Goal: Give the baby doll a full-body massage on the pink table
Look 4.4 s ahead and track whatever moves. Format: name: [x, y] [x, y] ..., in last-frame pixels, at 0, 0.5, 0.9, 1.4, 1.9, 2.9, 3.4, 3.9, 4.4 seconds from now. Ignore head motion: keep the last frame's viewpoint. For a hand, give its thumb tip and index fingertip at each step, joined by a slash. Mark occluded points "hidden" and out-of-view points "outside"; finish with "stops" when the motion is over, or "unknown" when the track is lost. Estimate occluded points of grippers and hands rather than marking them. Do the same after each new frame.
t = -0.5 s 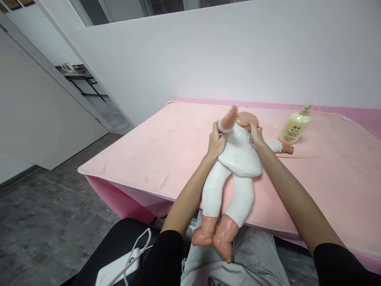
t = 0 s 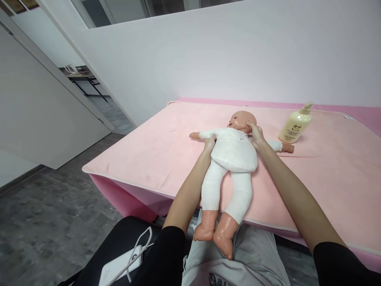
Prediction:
baby doll with white cloth body: [234, 151] [233, 149] [240, 148] [249, 148] [250, 151] [247, 152] stops
left hand: [219, 129]/[228, 133] [210, 133]/[211, 141] [228, 134]/[227, 144] [230, 136]/[229, 142] [239, 142]/[242, 135] [233, 139]/[237, 135] [232, 139]/[236, 140] stops
right hand: [247, 122]/[248, 125] [252, 141]/[256, 137] [263, 149]/[258, 142] [277, 143]/[274, 132] [246, 134]/[249, 134] [265, 143]/[261, 139] stops

